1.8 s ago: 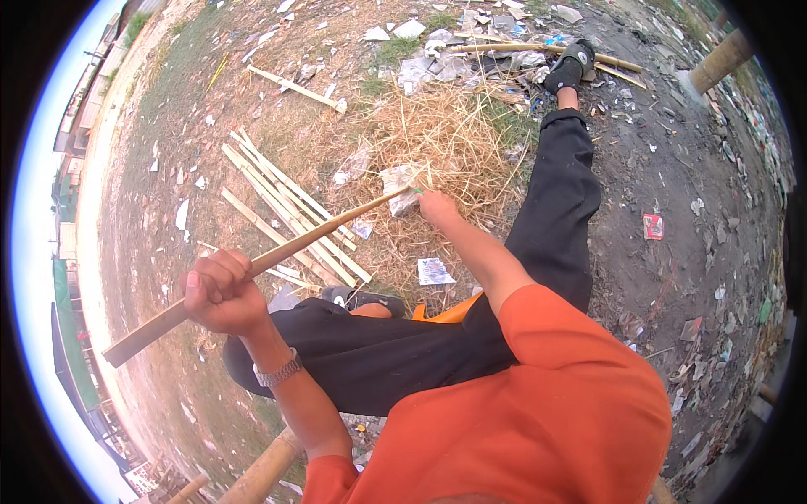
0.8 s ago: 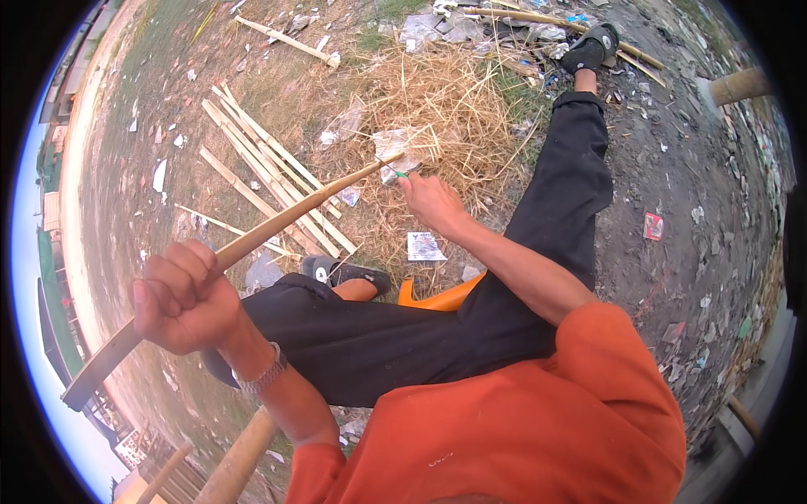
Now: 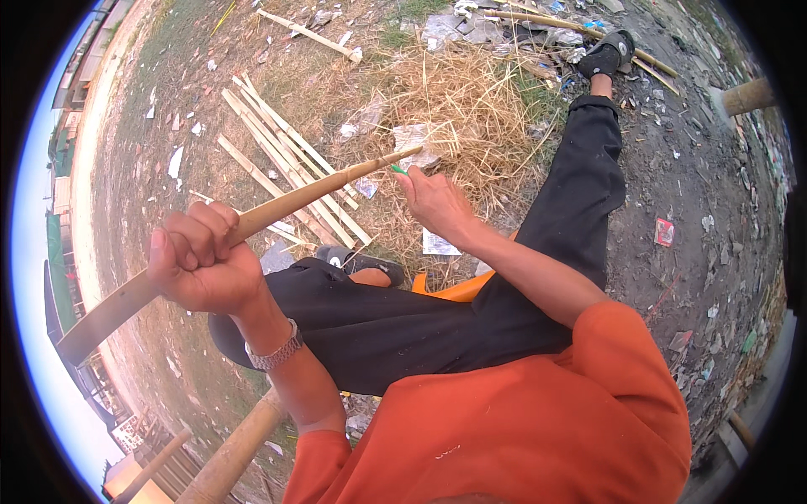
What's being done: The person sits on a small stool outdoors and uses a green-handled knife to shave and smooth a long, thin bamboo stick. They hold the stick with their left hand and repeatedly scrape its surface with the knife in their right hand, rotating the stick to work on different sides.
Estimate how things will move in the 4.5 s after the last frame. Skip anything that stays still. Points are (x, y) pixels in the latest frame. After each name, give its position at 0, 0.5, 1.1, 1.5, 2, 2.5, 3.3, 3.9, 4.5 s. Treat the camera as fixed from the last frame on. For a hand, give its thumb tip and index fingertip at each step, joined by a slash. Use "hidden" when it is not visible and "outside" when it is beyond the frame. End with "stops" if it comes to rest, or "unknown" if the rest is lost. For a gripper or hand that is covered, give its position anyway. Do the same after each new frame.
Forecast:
long split bamboo stick: (267, 214) (264, 207) (277, 210) (283, 218) (290, 214) (293, 219) (257, 188) (264, 178) (274, 176)
green-handled knife: (398, 169) (423, 159) (406, 171) (404, 178) (408, 175) (392, 176) (400, 168) (415, 167) (416, 158)
left hand: (153, 234)/(187, 269) (146, 227)/(180, 262) (161, 229)/(199, 270) (174, 238)/(209, 276) (182, 243)/(214, 277) (183, 240)/(212, 278) (138, 177)/(169, 217) (132, 170)/(164, 210) (134, 170)/(166, 216)
right hand: (410, 176)/(424, 185) (426, 165)/(437, 179) (408, 173)/(429, 209) (410, 180)/(433, 219) (413, 176)/(435, 214) (401, 177)/(424, 213) (400, 175)/(411, 177) (414, 167)/(423, 178) (424, 164)/(431, 175)

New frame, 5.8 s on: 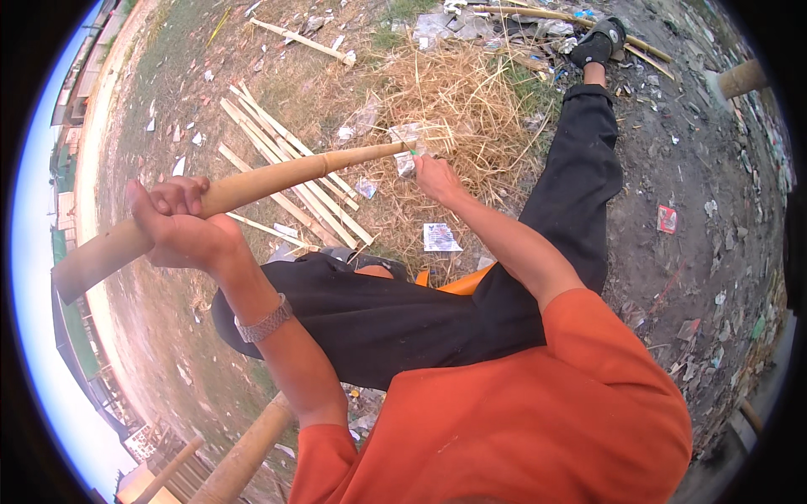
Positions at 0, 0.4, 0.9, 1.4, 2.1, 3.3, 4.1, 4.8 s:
long split bamboo stick: (258, 183) (249, 182) (210, 72) (340, 0) (247, 211) (309, 209) (299, 214) (188, 255)
green-handled knife: (415, 154) (393, 159) (387, 121) (386, 92) (398, 158) (405, 191) (391, 183) (388, 168)
left hand: (131, 184)/(158, 214) (130, 185)/(152, 203) (216, 39)/(193, 39) (346, 175)/(340, 127) (153, 219)/(170, 206) (208, 282)/(248, 295) (195, 254)/(228, 280) (188, 213)/(228, 242)
right hand: (420, 158)/(427, 169) (396, 166)/(405, 170) (359, 143)/(381, 117) (369, 105)/(382, 107) (407, 169)/(407, 166) (415, 197)/(428, 209) (405, 186)/(418, 197) (394, 179)/(408, 182)

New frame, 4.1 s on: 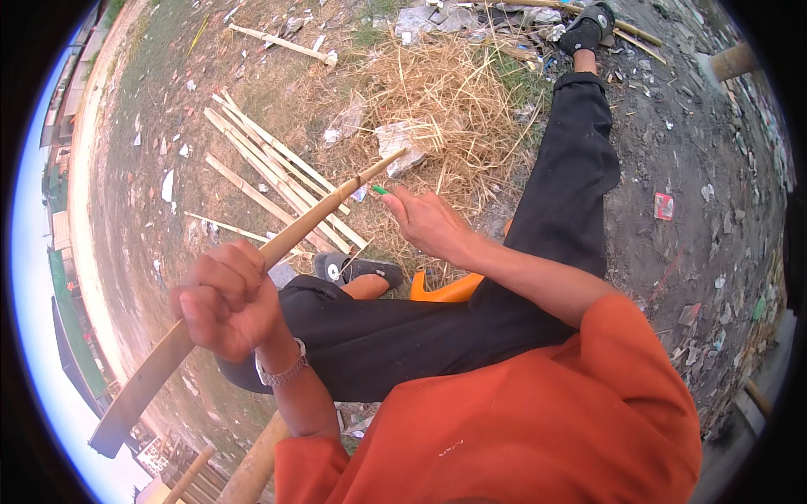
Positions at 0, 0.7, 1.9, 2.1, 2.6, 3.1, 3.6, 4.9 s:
long split bamboo stick: (280, 244) (178, 292) (157, 265) (155, 279) (240, 247) (239, 237) stops
green-handled knife: (378, 190) (375, 174) (390, 183) (383, 172) (395, 179) (387, 177) (402, 177) (369, 184)
left hand: (181, 299)/(218, 316) (171, 253)/(215, 276) (146, 251)/(193, 250) (140, 275)/(192, 263) (132, 287)/(188, 269) (126, 277)/(180, 264) stops
right hand: (393, 193)/(407, 202) (382, 186)/(397, 186) (397, 198)/(405, 191) (391, 189)/(403, 189) (398, 189)/(413, 192) (394, 186)/(408, 191) (404, 184)/(417, 191) (381, 198)/(396, 204)

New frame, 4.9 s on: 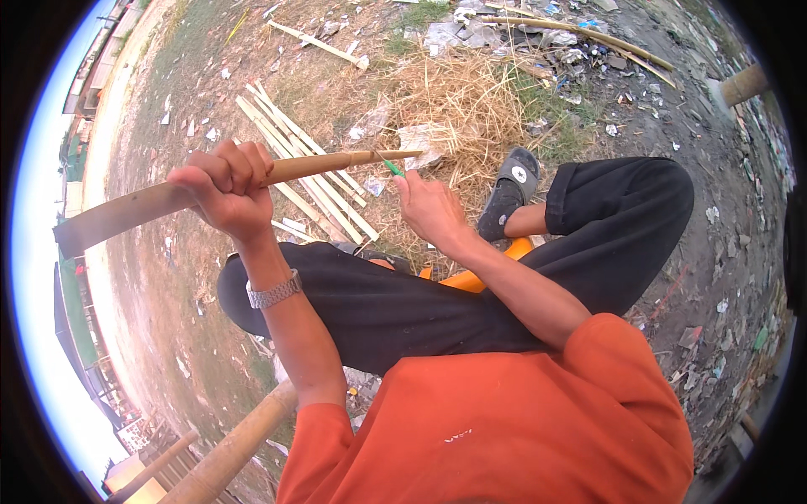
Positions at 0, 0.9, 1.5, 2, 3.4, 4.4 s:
green-handled knife: (392, 168) (408, 167) (414, 170) (411, 153) (383, 150) (380, 171)
left hand: (170, 183)/(222, 187) (169, 171)/(223, 179) (170, 163)/(220, 177) (163, 170)/(217, 180) (171, 168)/(221, 173) (173, 158)/(224, 180)
right hand: (402, 181)/(414, 190) (412, 175)/(419, 187) (415, 178)/(423, 189) (418, 164)/(423, 177) (394, 167)/(402, 178) (391, 183)/(404, 193)

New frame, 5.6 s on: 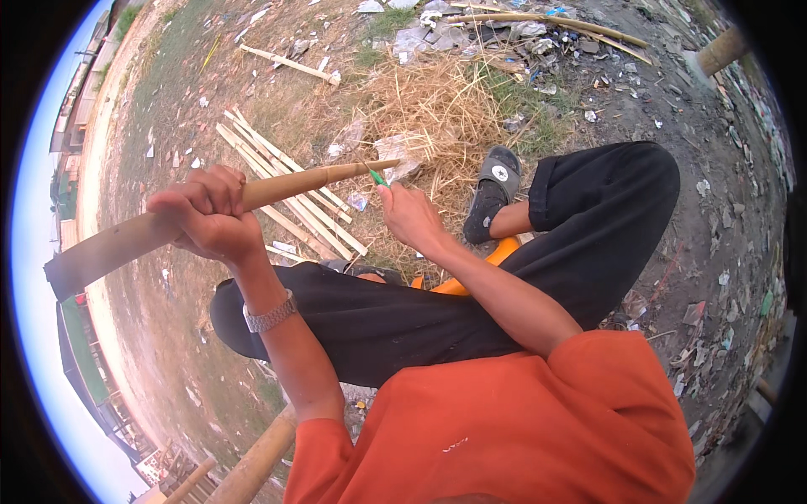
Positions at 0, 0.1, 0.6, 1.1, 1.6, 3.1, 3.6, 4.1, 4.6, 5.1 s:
long split bamboo stick: (257, 193) (257, 200) (251, 182) (243, 159) (246, 148) (239, 137) (237, 136) (217, 209) (297, 111) (234, 155)
green-handled knife: (377, 178) (376, 186) (375, 176) (373, 159) (369, 149) (370, 157) (446, 181) (319, 120) (326, 113) (342, 165)
left hand: (148, 209)/(202, 218) (147, 213)/(200, 220) (144, 181)/(190, 198) (152, 108)/(182, 132) (172, 72)/(198, 103) (154, 69)/(192, 99) (151, 88)/(189, 112) (257, 207)/(260, 173) (151, 110)/(140, 109) (99, 143)/(128, 109)
right hand: (386, 189)/(396, 202) (385, 191)/(394, 205) (384, 185)/(393, 200) (375, 164)/(391, 178) (376, 161)/(394, 178) (374, 161)/(392, 177) (441, 184)/(452, 196) (313, 94)/(299, 135) (319, 146)/(329, 141) (342, 177)/(342, 161)

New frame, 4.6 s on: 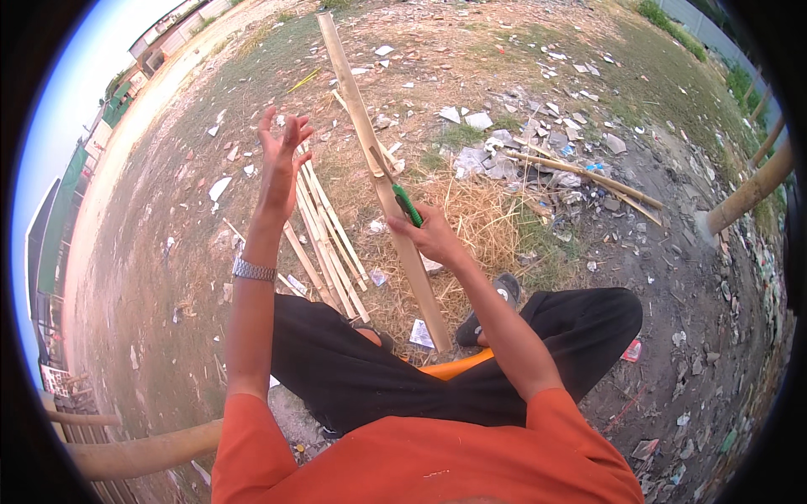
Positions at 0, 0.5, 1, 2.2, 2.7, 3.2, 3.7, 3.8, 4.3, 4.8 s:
long split bamboo stick: (385, 189) (335, 197) (347, 218) (371, 228) (372, 242) (368, 243) (363, 239) (363, 241) (361, 238) (363, 230)
green-handled knife: (403, 202) (395, 243) (424, 243) (415, 256) (426, 261) (411, 264) (418, 263) (410, 267) (421, 266) (428, 272)
left hand: (303, 127)/(279, 111) (254, 115)/(283, 109) (279, 184)/(311, 205) (276, 242)/(326, 242) (269, 264)/(320, 258) (268, 271)/(317, 265) (263, 271)/(315, 264) (266, 271)/(318, 264) (263, 259)/(317, 258) (270, 250)/(318, 252)
right hand: (391, 223)/(395, 222) (393, 252)/(395, 240) (427, 255)/(425, 266) (416, 266)/(423, 273) (425, 269)/(433, 276) (419, 272)/(428, 279) (419, 272)/(429, 279) (415, 275)/(424, 282) (421, 274)/(430, 283) (432, 274)/(441, 288)

